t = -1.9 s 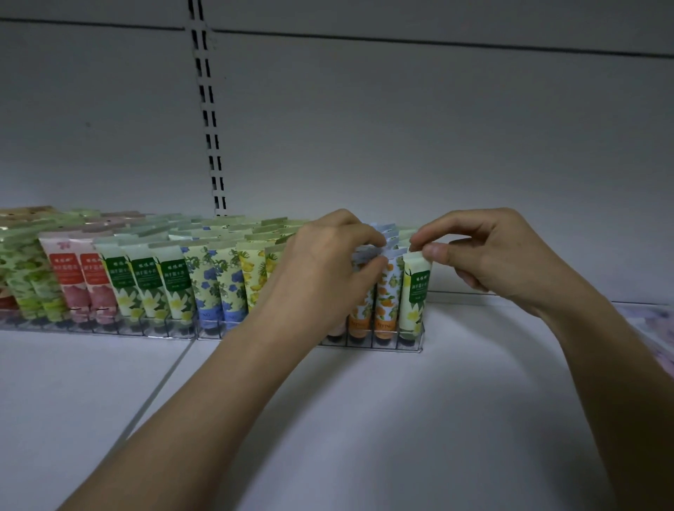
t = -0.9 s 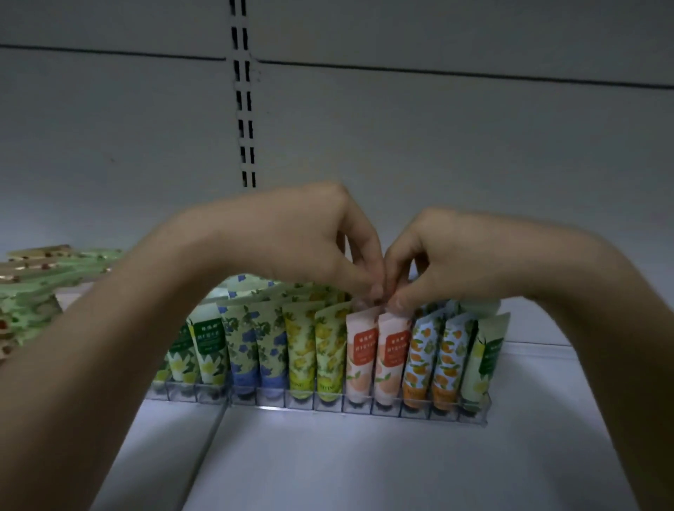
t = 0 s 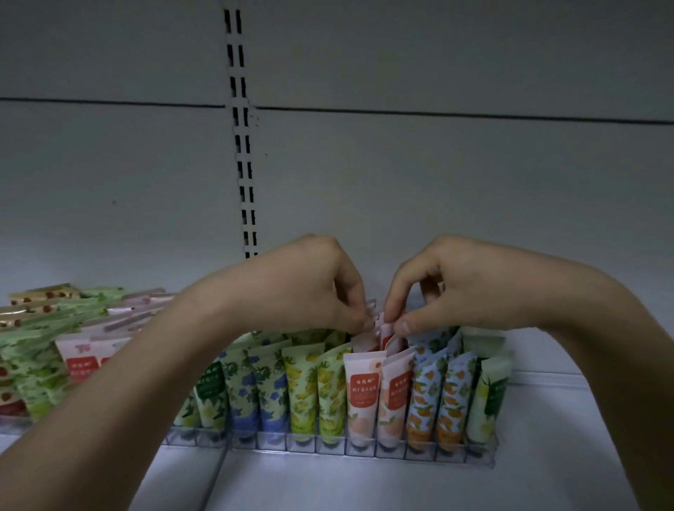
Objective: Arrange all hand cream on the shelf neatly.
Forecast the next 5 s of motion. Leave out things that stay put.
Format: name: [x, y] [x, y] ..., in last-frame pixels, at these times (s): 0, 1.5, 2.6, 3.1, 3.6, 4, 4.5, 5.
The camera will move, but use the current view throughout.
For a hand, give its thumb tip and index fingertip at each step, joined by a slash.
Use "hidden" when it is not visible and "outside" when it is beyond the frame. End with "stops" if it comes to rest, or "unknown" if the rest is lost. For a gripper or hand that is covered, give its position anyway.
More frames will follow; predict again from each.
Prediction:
left hand: [373, 319]/[368, 328] [372, 305]/[379, 307] [363, 290]/[369, 291] [303, 304]/[313, 299] [304, 344]/[301, 344] [295, 295]/[302, 301] [309, 324]/[304, 331] [312, 326]/[301, 331]
right hand: [387, 327]/[382, 325] [378, 308]/[379, 314] [385, 301]/[373, 301] [350, 290]/[346, 295] [315, 352]/[319, 347] [333, 302]/[333, 310] [324, 326]/[323, 326] [326, 323]/[327, 328]

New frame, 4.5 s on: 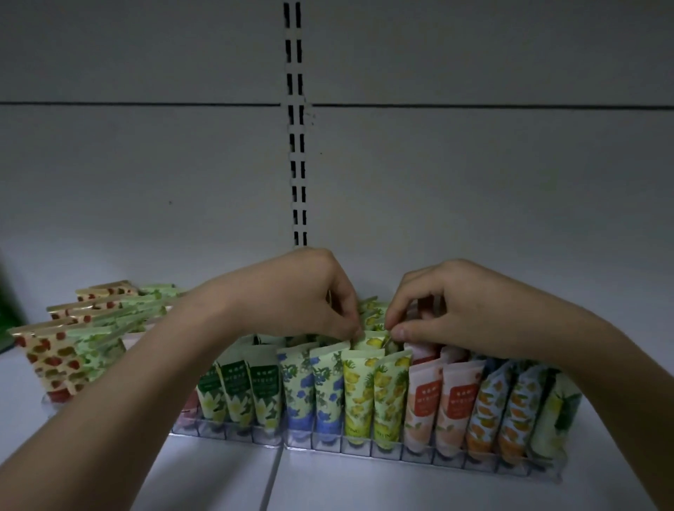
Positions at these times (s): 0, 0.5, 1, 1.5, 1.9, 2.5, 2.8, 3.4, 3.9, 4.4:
left hand: [367, 329]/[363, 336] [371, 332]/[360, 336] [371, 308]/[374, 310] [368, 312]/[373, 316] [367, 289]/[374, 287] [364, 296]/[376, 295] [360, 293]/[373, 297] [363, 288]/[381, 291] [295, 323]/[310, 321] [304, 353]/[311, 340]
right hand: [384, 332]/[382, 331] [385, 329]/[386, 334] [378, 304]/[373, 303] [375, 325]/[369, 325] [386, 287]/[374, 287] [382, 303]/[372, 302] [388, 302]/[375, 303] [385, 296]/[376, 299] [343, 283]/[345, 294] [309, 342]/[312, 352]

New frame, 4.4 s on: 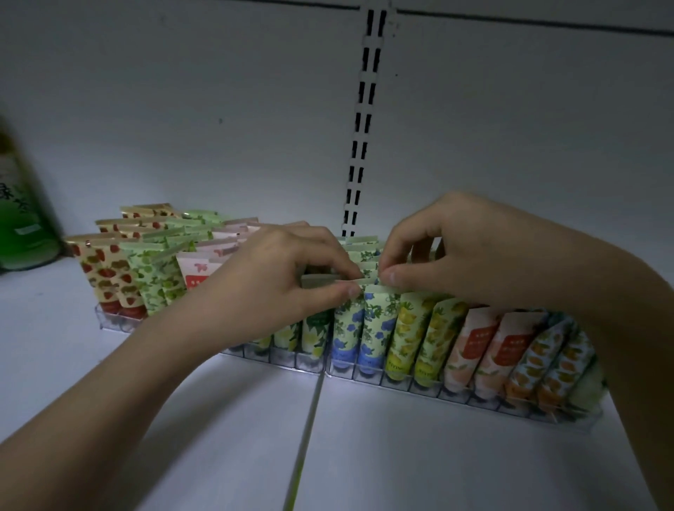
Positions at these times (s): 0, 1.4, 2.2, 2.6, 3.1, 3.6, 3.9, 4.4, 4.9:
left hand: [366, 285]/[368, 275] [363, 256]/[368, 255] [369, 179]/[371, 184] [367, 219]/[371, 221] [367, 242]/[371, 245] [358, 222]/[366, 225] [364, 234]/[368, 233] [367, 234]/[371, 232] [272, 233]/[280, 235]
right hand: [374, 275]/[375, 284] [379, 263]/[381, 267] [387, 213]/[387, 221] [384, 234]/[382, 237] [371, 253]/[375, 257] [379, 221]/[373, 222] [372, 238]/[369, 240] [366, 226]/[371, 234] [285, 248]/[285, 254]

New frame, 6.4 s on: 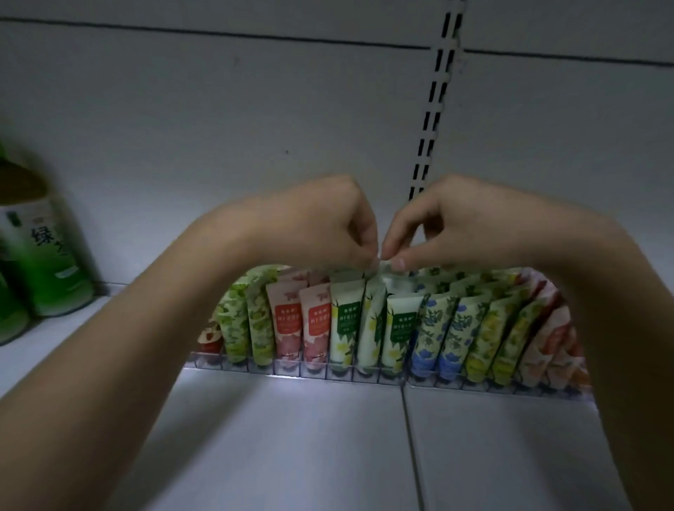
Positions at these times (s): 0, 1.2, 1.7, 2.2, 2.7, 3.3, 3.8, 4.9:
left hand: [379, 252]/[374, 261] [367, 271]/[370, 273] [360, 269]/[364, 265] [365, 264]/[359, 272] [377, 276]/[375, 272] [358, 249]/[368, 246] [367, 253]/[365, 255] [356, 258]/[372, 248]
right hand: [385, 265]/[381, 263] [375, 267]/[387, 280] [378, 262]/[370, 259] [361, 282]/[365, 274] [391, 282]/[390, 279] [373, 248]/[371, 246] [365, 257]/[368, 261] [389, 245]/[377, 241]

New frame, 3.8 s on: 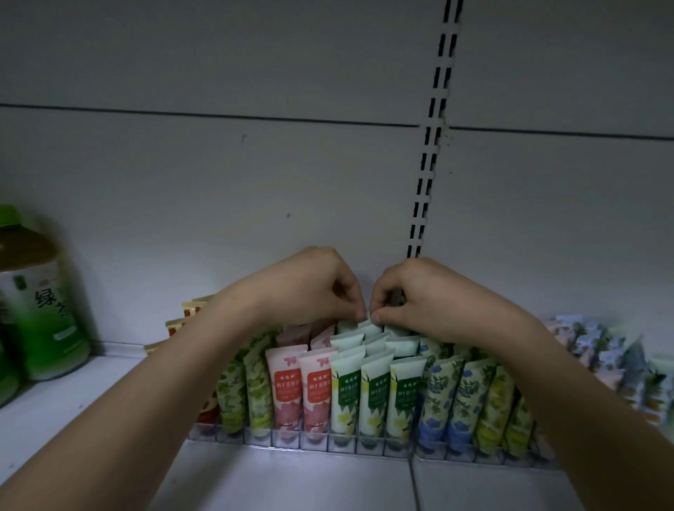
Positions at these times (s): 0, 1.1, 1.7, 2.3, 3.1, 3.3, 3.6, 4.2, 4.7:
left hand: [368, 312]/[366, 314] [357, 317]/[373, 306] [356, 298]/[363, 295] [365, 300]/[370, 297] [294, 352]/[300, 338] [297, 348]/[303, 338] [277, 310]/[284, 305] [286, 323]/[292, 322] [286, 323]/[293, 324]
right hand: [366, 316]/[369, 320] [390, 303]/[378, 299] [391, 309]/[380, 313] [390, 305]/[378, 311] [298, 356]/[306, 357] [292, 359]/[300, 360] [313, 293]/[311, 297] [301, 326]/[305, 333] [300, 325]/[312, 332]

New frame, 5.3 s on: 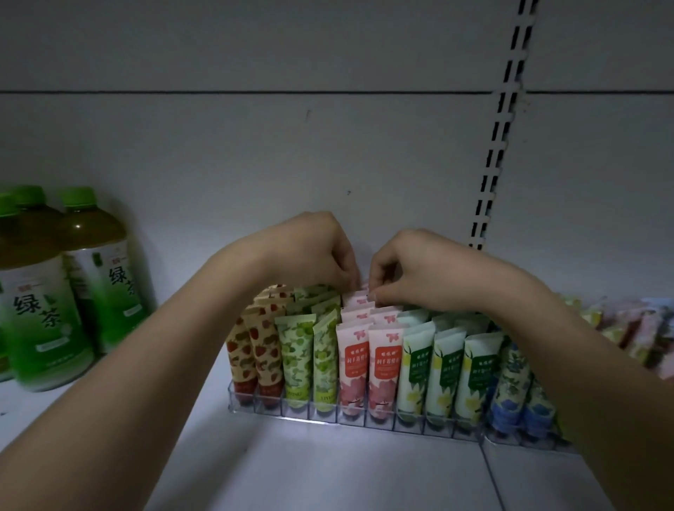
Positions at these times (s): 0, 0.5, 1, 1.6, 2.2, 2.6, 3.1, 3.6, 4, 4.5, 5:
left hand: [355, 278]/[359, 283] [366, 272]/[374, 270] [340, 249]/[346, 253] [299, 317]/[301, 314] [293, 282]/[298, 286] [300, 295]/[303, 299] [304, 276]/[311, 278] [296, 256]/[305, 276] [279, 248]/[310, 272] [232, 248]/[251, 257] [241, 317]/[252, 305]
right hand: [363, 295]/[372, 297] [373, 278]/[374, 277] [342, 266]/[339, 271] [311, 313]/[311, 312] [310, 266]/[315, 273] [313, 304]/[316, 302] [322, 280]/[324, 283] [325, 267]/[323, 273] [333, 275]/[326, 280] [298, 255]/[293, 264] [250, 311]/[252, 312]

